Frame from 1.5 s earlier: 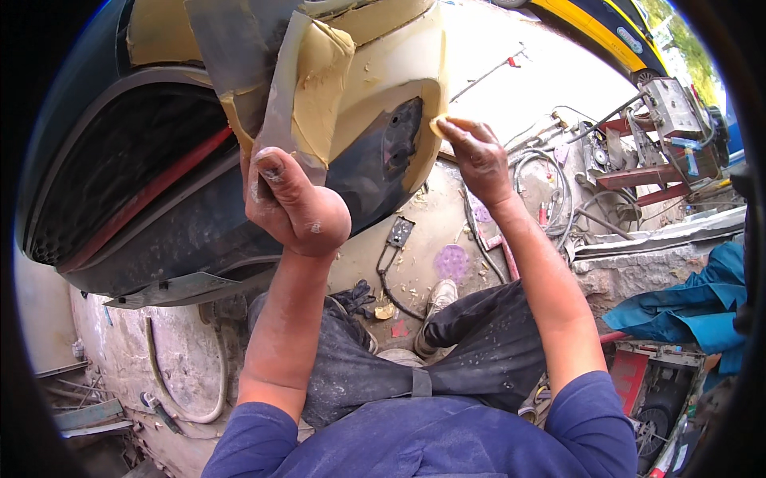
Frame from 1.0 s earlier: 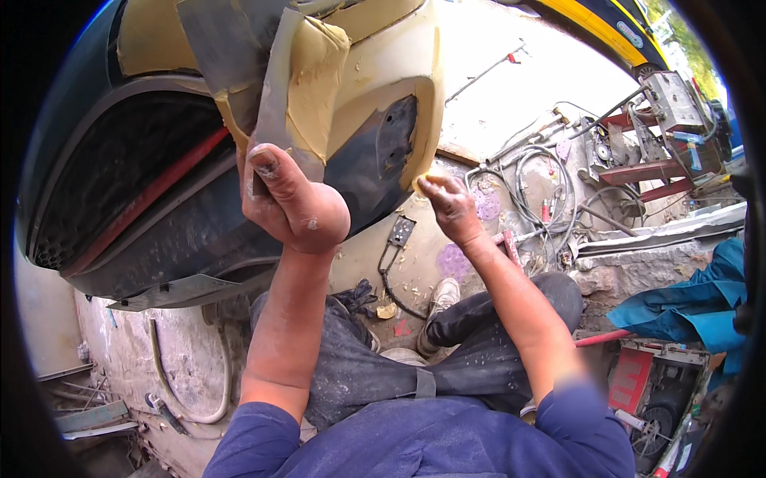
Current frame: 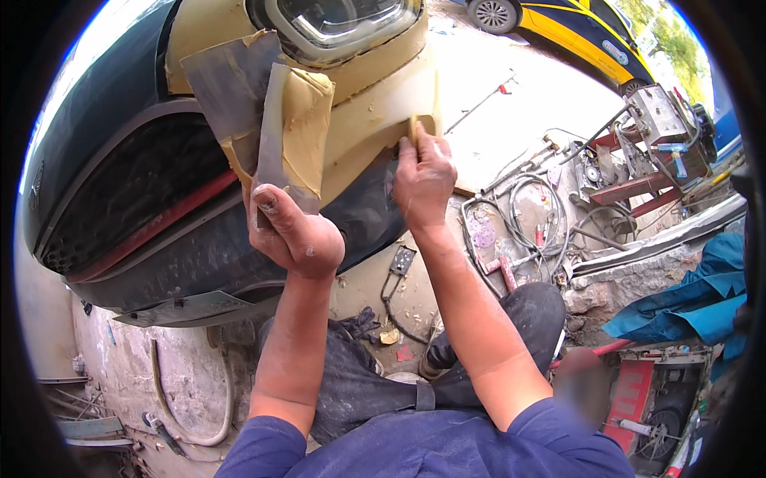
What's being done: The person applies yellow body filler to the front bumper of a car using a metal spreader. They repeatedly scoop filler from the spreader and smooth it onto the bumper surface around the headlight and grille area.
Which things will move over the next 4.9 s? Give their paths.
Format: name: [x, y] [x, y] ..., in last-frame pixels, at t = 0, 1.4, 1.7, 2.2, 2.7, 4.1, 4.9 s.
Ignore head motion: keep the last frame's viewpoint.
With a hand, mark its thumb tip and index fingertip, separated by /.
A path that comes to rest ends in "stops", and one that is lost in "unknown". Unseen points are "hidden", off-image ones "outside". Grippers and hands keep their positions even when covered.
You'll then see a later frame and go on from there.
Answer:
small yellow flexible spreader: [415, 130] [422, 128] [442, 141] [428, 163] [440, 161] [404, 140] [437, 132]
metal spreader loaded with yellow filler: [294, 139] [303, 141] [334, 143] [347, 146] [354, 182] [257, 134] [259, 144]
mostly bare dark metal spreader: [235, 98] [242, 96] [284, 96] [314, 95] [382, 117] [189, 102] [193, 103]
left hand: [266, 188]/[288, 183] [273, 192]/[291, 175] [291, 182]/[318, 169] [309, 180]/[330, 182] [362, 184]/[366, 164] [248, 191]/[209, 187] [230, 204]/[249, 204]
right hand: [408, 142]/[413, 127] [408, 137]/[416, 125] [443, 141]/[439, 137] [433, 161]/[425, 149] [443, 162]/[439, 141] [403, 150]/[404, 132] [436, 137]/[436, 127]

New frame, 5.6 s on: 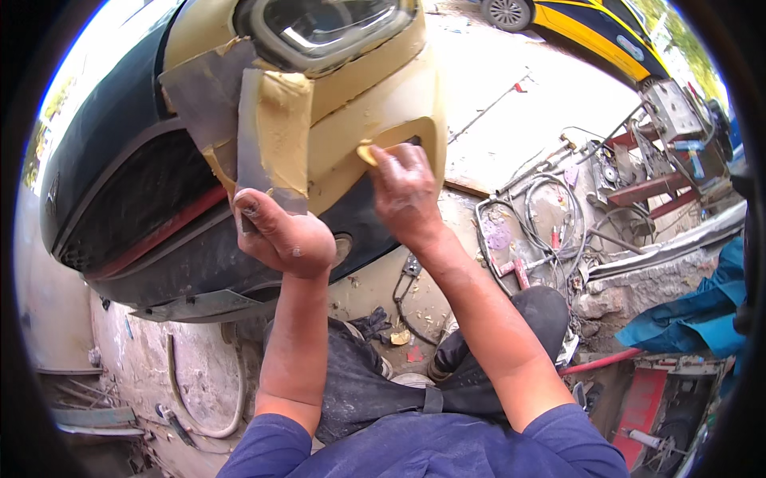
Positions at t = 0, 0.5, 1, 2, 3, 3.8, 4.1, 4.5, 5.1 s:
small yellow flexible spreader: [367, 154] [446, 138] [406, 136] [438, 111] [452, 131] [379, 148] [379, 184] [498, 170] [519, 180]
metal spreader loaded with yellow filler: [274, 139] [258, 154] [250, 147] [262, 144] [261, 160] [282, 148] [315, 151] [427, 211] [463, 221]
mostly bare dark metal spreader: [208, 105] [199, 120] [187, 115] [198, 112] [206, 124] [232, 112] [269, 108] [433, 161] [468, 179]
left hand: [243, 195]/[273, 202] [236, 204]/[234, 203] [240, 199]/[218, 183] [240, 203]/[256, 198] [228, 207]/[258, 212] [247, 197]/[277, 188] [277, 194]/[301, 180] [368, 194]/[398, 186] [419, 203]/[449, 202]
right hand: [378, 169]/[374, 149] [445, 141]/[444, 131] [405, 146]/[405, 128] [437, 111]/[436, 111] [453, 122]/[449, 118] [389, 159]/[382, 139] [395, 188]/[385, 176] [529, 164]/[512, 147] [536, 175]/[517, 161]

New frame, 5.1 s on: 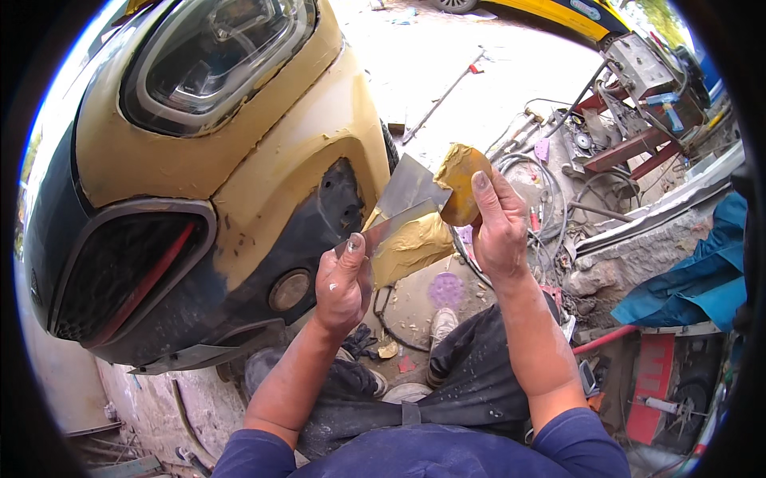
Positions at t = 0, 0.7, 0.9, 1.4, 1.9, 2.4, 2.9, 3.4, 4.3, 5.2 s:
small yellow flexible spreader: [463, 184] [429, 210] [465, 181] [449, 200] [421, 219] [370, 173] [373, 194] [386, 220] [370, 251] [418, 202]
metal spreader loaded with yellow filler: [407, 243] [378, 227] [383, 242] [389, 243] [277, 204] [264, 208] [247, 201] [244, 205] [255, 206] [297, 207]
mostly bare dark metal spreader: [405, 195] [368, 178] [385, 191] [398, 197] [254, 153] [232, 158] [213, 159] [208, 170] [219, 165] [286, 149]
left hand: [353, 235]/[390, 223] [321, 231]/[348, 215] [326, 237]/[363, 225] [349, 237]/[376, 226] [221, 240]/[240, 200] [217, 249]/[234, 219] [209, 247]/[234, 247] [209, 249]/[228, 219] [212, 242]/[241, 235] [237, 228]/[252, 196]
right hand: [482, 174]/[459, 161] [442, 198]/[429, 187] [490, 165]/[466, 156] [462, 185]/[442, 179] [421, 209]/[421, 211] [375, 181]/[372, 171] [376, 201]/[380, 196] [380, 213]/[388, 210] [365, 240]/[381, 243] [426, 188]/[413, 183]

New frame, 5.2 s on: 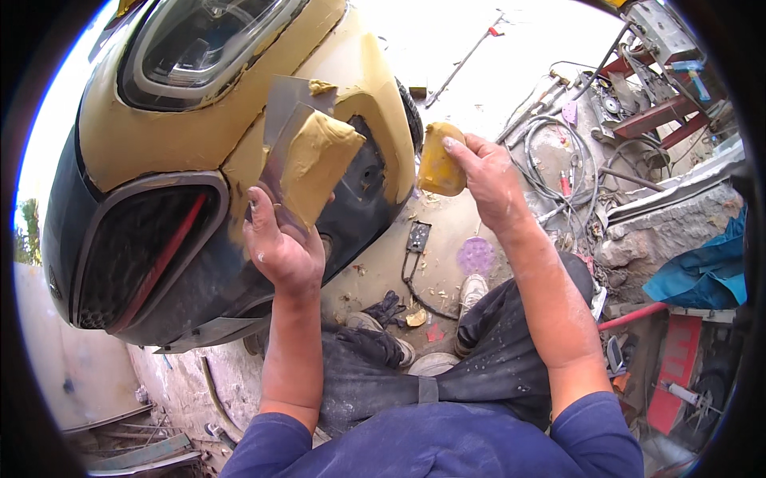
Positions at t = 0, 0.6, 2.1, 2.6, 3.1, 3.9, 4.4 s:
small yellow flexible spreader: [440, 159] [418, 182] [409, 164] [444, 123] [390, 142] [378, 133] [392, 159]
metal spreader loaded with yellow filler: [309, 167] [280, 167] [278, 166] [273, 170] [266, 168] [272, 164] [275, 158]
mostly bare dark metal spreader: [293, 110] [256, 119] [254, 118] [247, 118] [235, 121] [238, 115] [242, 111]
left hand: [246, 194]/[262, 161] [221, 200]/[243, 172] [218, 200]/[243, 161] [212, 201]/[241, 159] [206, 201]/[234, 161] [208, 204]/[233, 154] [211, 198]/[240, 150]
right hand: [448, 144]/[435, 141] [417, 181]/[418, 170] [410, 162]/[410, 151] [447, 125]/[444, 111] [414, 153]/[390, 133] [407, 143]/[382, 127] [413, 169]/[393, 150]

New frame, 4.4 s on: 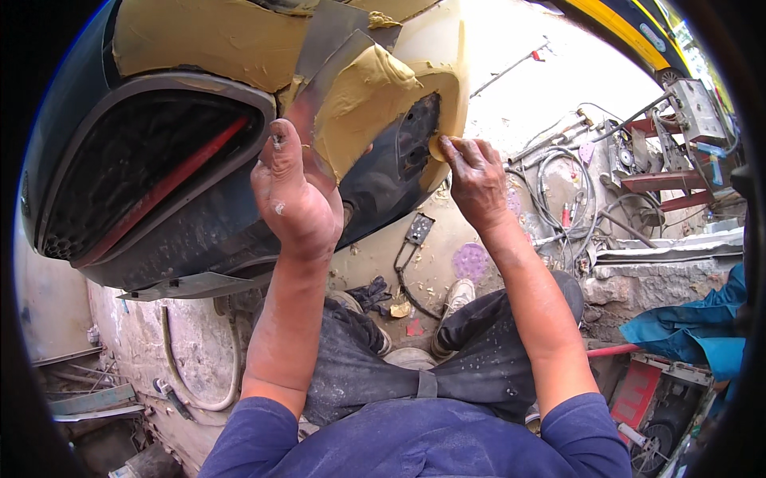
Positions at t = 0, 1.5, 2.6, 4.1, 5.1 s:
small yellow flexible spreader: [439, 147] [524, 152] [508, 220] hidden hidden
metal spreader loaded with yellow filler: [356, 104] [443, 209] [448, 196] [466, 235] [448, 187]
mostly bare dark metal spreader: [337, 38] [447, 163] [462, 145] [499, 154] [530, 166]
left hand: [267, 123]/[307, 82] [386, 196]/[405, 196] [398, 183]/[419, 172] [418, 203]/[444, 207] [401, 165]/[435, 163]
right hand: [457, 163]/[444, 139] [550, 147]/[534, 126] [517, 209]/[498, 188] [523, 172]/[501, 162] [543, 194]/[531, 159]

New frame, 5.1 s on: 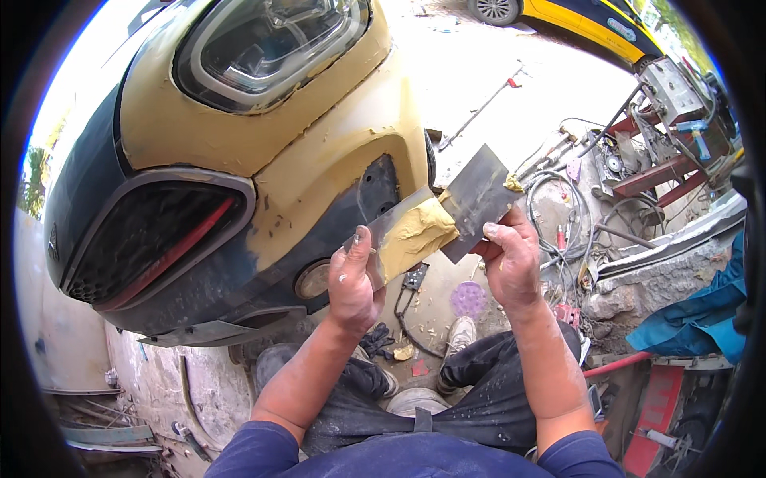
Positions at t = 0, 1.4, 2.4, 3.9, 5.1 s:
metal spreader loaded with yellow filler: [405, 237] [388, 222] [396, 228] [394, 226] [387, 220]
mostly bare dark metal spreader: [476, 203] [449, 225] [453, 241] [453, 226] [412, 261]
left hand: [358, 223]/[394, 217] [347, 221]/[372, 211] [374, 243]/[391, 237] [359, 230]/[387, 225] [362, 241]/[392, 243]
right hand: [493, 227]/[477, 197] [460, 244]/[453, 223] [454, 229]/[449, 219] [453, 232]/[454, 217] [430, 271]/[419, 246]

